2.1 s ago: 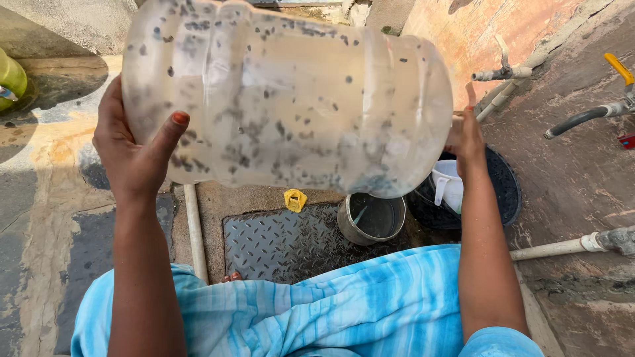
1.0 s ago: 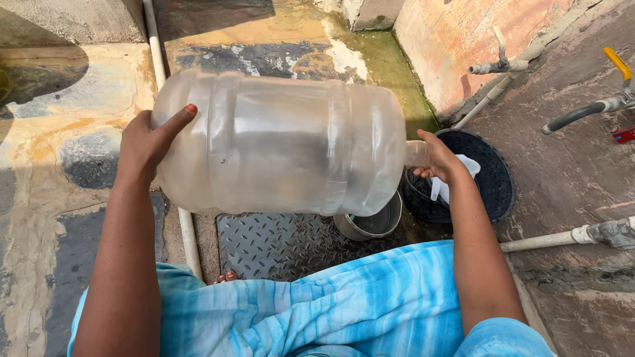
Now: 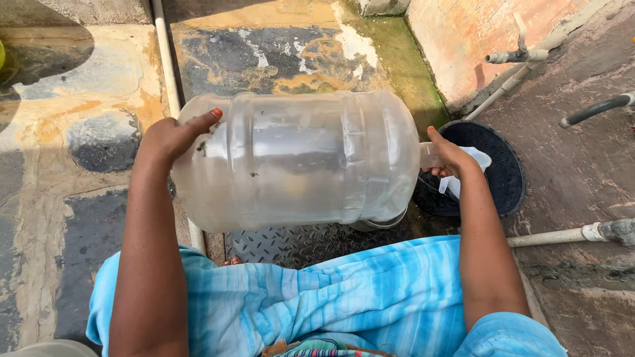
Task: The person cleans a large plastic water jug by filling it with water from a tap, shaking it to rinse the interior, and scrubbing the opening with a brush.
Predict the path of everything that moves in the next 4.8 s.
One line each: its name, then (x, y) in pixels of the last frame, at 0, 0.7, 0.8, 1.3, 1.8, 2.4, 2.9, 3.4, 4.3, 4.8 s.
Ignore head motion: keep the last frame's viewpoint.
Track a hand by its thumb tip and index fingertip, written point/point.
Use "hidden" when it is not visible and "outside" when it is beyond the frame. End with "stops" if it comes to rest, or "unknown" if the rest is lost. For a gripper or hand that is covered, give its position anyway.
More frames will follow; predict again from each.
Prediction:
large clear plastic water jug: (296, 159) (287, 73) (290, 98) (282, 61) (293, 113) (269, 67) (294, 150) (280, 72) (274, 77) (292, 155)
left hand: (216, 112)/(187, 128) (177, 98)/(123, 50) (191, 90)/(158, 79) (136, 120)/(100, 61) (197, 102)/(161, 95) (120, 95)/(103, 60) (204, 112)/(178, 131) (164, 108)/(116, 50) (151, 146)/(53, 73) (202, 112)/(175, 138)
right hand: (430, 126)/(422, 158) (492, 82)/(451, 83) (461, 101)/(430, 118) (509, 89)/(485, 80) (455, 107)/(431, 131) (507, 83)/(481, 73) (440, 104)/(433, 123) (494, 83)/(465, 71) (503, 77)/(472, 69) (432, 117)/(423, 143)

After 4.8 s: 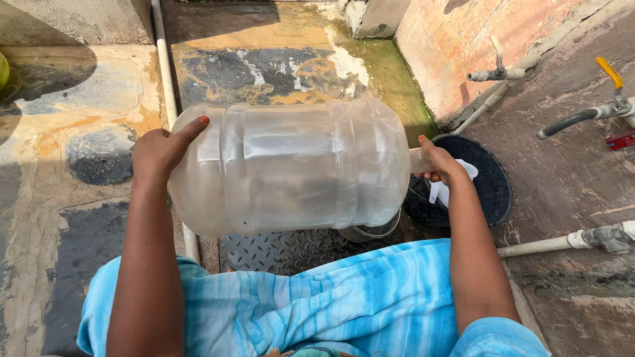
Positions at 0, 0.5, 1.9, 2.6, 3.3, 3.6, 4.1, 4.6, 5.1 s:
large clear plastic water jug: (290, 166) (273, 80) (303, 164) (293, 93) (291, 91) (286, 94) (285, 86) (285, 124) (283, 76)
left hand: (204, 122)/(176, 147) (149, 163)/(51, 58) (221, 126)/(188, 142) (175, 124)/(131, 61) (112, 152)/(68, 82) (167, 117)/(124, 74) (133, 108)/(113, 73) (183, 105)/(155, 110) (130, 130)/(106, 76)
right hand: (425, 132)/(416, 156) (498, 93)/(472, 83) (440, 127)/(422, 153) (501, 103)/(457, 101) (532, 104)/(490, 92) (495, 102)/(447, 116) (493, 107)/(471, 101) (453, 117)/(428, 134) (498, 106)/(482, 90)

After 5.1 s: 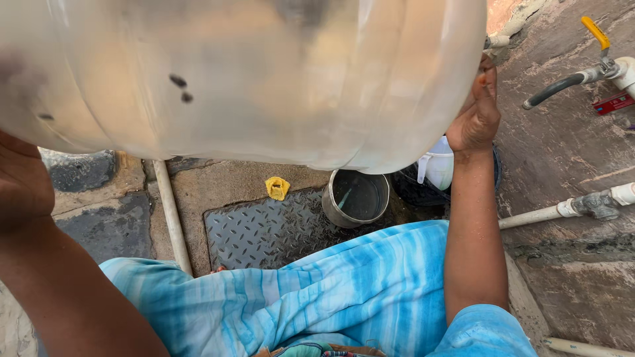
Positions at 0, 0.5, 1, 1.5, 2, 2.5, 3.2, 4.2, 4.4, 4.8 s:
large clear plastic water jug: (243, 69) (260, 151) (237, 86) (269, 171) (250, 91) (271, 171) (263, 108) (266, 154) (258, 144) (263, 95)
left hand: (78, 149)/(47, 90) (151, 124)/(126, 130) (74, 179)/outside (172, 137)/(141, 160) (124, 159)/(26, 82) (176, 135)/(146, 159) (159, 134)/(113, 111) (163, 124)/(141, 139) (150, 132)/(124, 139) (129, 167)/(45, 89)
right hand: (482, 78)/(464, 62) (420, 102)/(402, 133) (488, 74)/(463, 65) (404, 116)/(399, 145) (481, 85)/(461, 73) (402, 122)/(398, 152) (431, 98)/(409, 111) (413, 114)/(405, 145) (414, 105)/(406, 128) (497, 75)/(452, 72)

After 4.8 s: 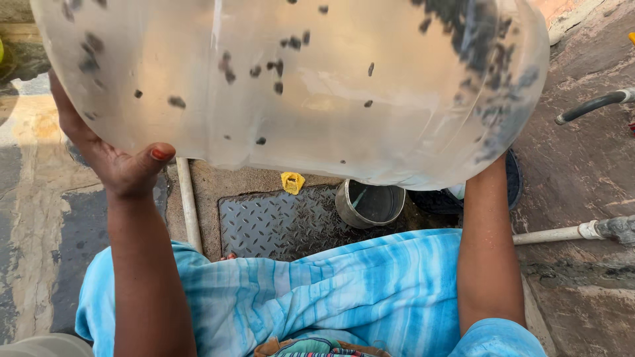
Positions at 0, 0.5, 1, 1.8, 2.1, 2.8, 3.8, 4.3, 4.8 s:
large clear plastic water jug: (293, 79) (291, 147) (283, 73) (285, 82) (300, 107) (302, 79) (274, 91) (310, 18) (498, 40)
left hand: (158, 139)/(79, 51) (197, 120)/(165, 122) (167, 127)/(89, 43) (112, 151)/(65, 58) (181, 92)/(164, 88) (173, 139)/(101, 57) (159, 104)/(57, 33) unknown
right hand: (531, 81)/(483, 74) (442, 109)/(425, 134) (513, 78)/(477, 72) (530, 82)/(496, 74) (468, 96)/(444, 108) (514, 79)/(484, 65) (408, 109)/(388, 95) (307, 107)/(297, 109) (376, 114)/(360, 106)

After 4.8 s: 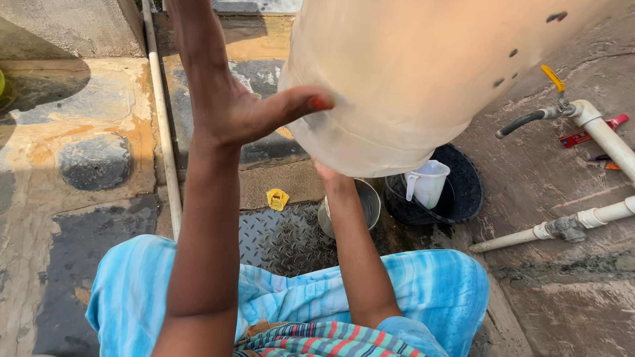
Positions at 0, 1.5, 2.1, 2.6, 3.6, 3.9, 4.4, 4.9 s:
large clear plastic water jug: (417, 64) (453, 69) (428, 75) (394, 95) (433, 65) (448, 55) (436, 82) (331, 91)
left hand: (304, 130)/(216, 2) (386, 156)/(375, 144) (384, 163)/(374, 154) (380, 166)/(370, 158) (388, 158)/(374, 147) (401, 148)/(386, 133) (389, 170)/(376, 158) (395, 147)/(382, 134)
right hand: (341, 131)/(327, 125) (394, 154)/(378, 139) (390, 149)/(376, 137) (382, 149)/(372, 140) (393, 141)/(383, 128) (397, 148)/(389, 135) (384, 153)/(376, 144) (396, 154)/(387, 145)

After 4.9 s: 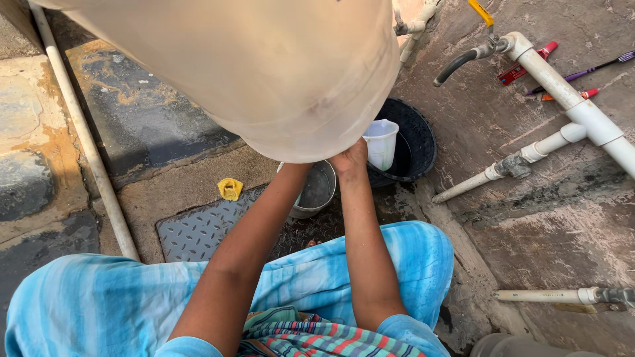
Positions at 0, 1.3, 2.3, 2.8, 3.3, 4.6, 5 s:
large clear plastic water jug: (263, 60) (171, 137) (165, 129) (173, 134) (137, 125) (158, 162) (161, 161)
white plastic mug: (380, 143) (380, 143) (389, 116) (366, 145) (378, 102) (127, 56) (133, 47)
yellow tap lever: (480, 12) (475, 3) (437, 10) stops
left hand: (343, 112)/(330, 100) (138, 107)/(204, 104) (106, 121)/(105, 113) (163, 122)/(138, 109) (145, 110)/(105, 99) (176, 113)/(142, 102) (180, 115)/(140, 106)
right hand: (350, 120)/(340, 112) (419, 6)/outside (386, 136)/(393, 132) (366, 167)/(368, 168) (372, 125)/(383, 126) (198, 82)/(209, 64) (192, 77)/(194, 57)

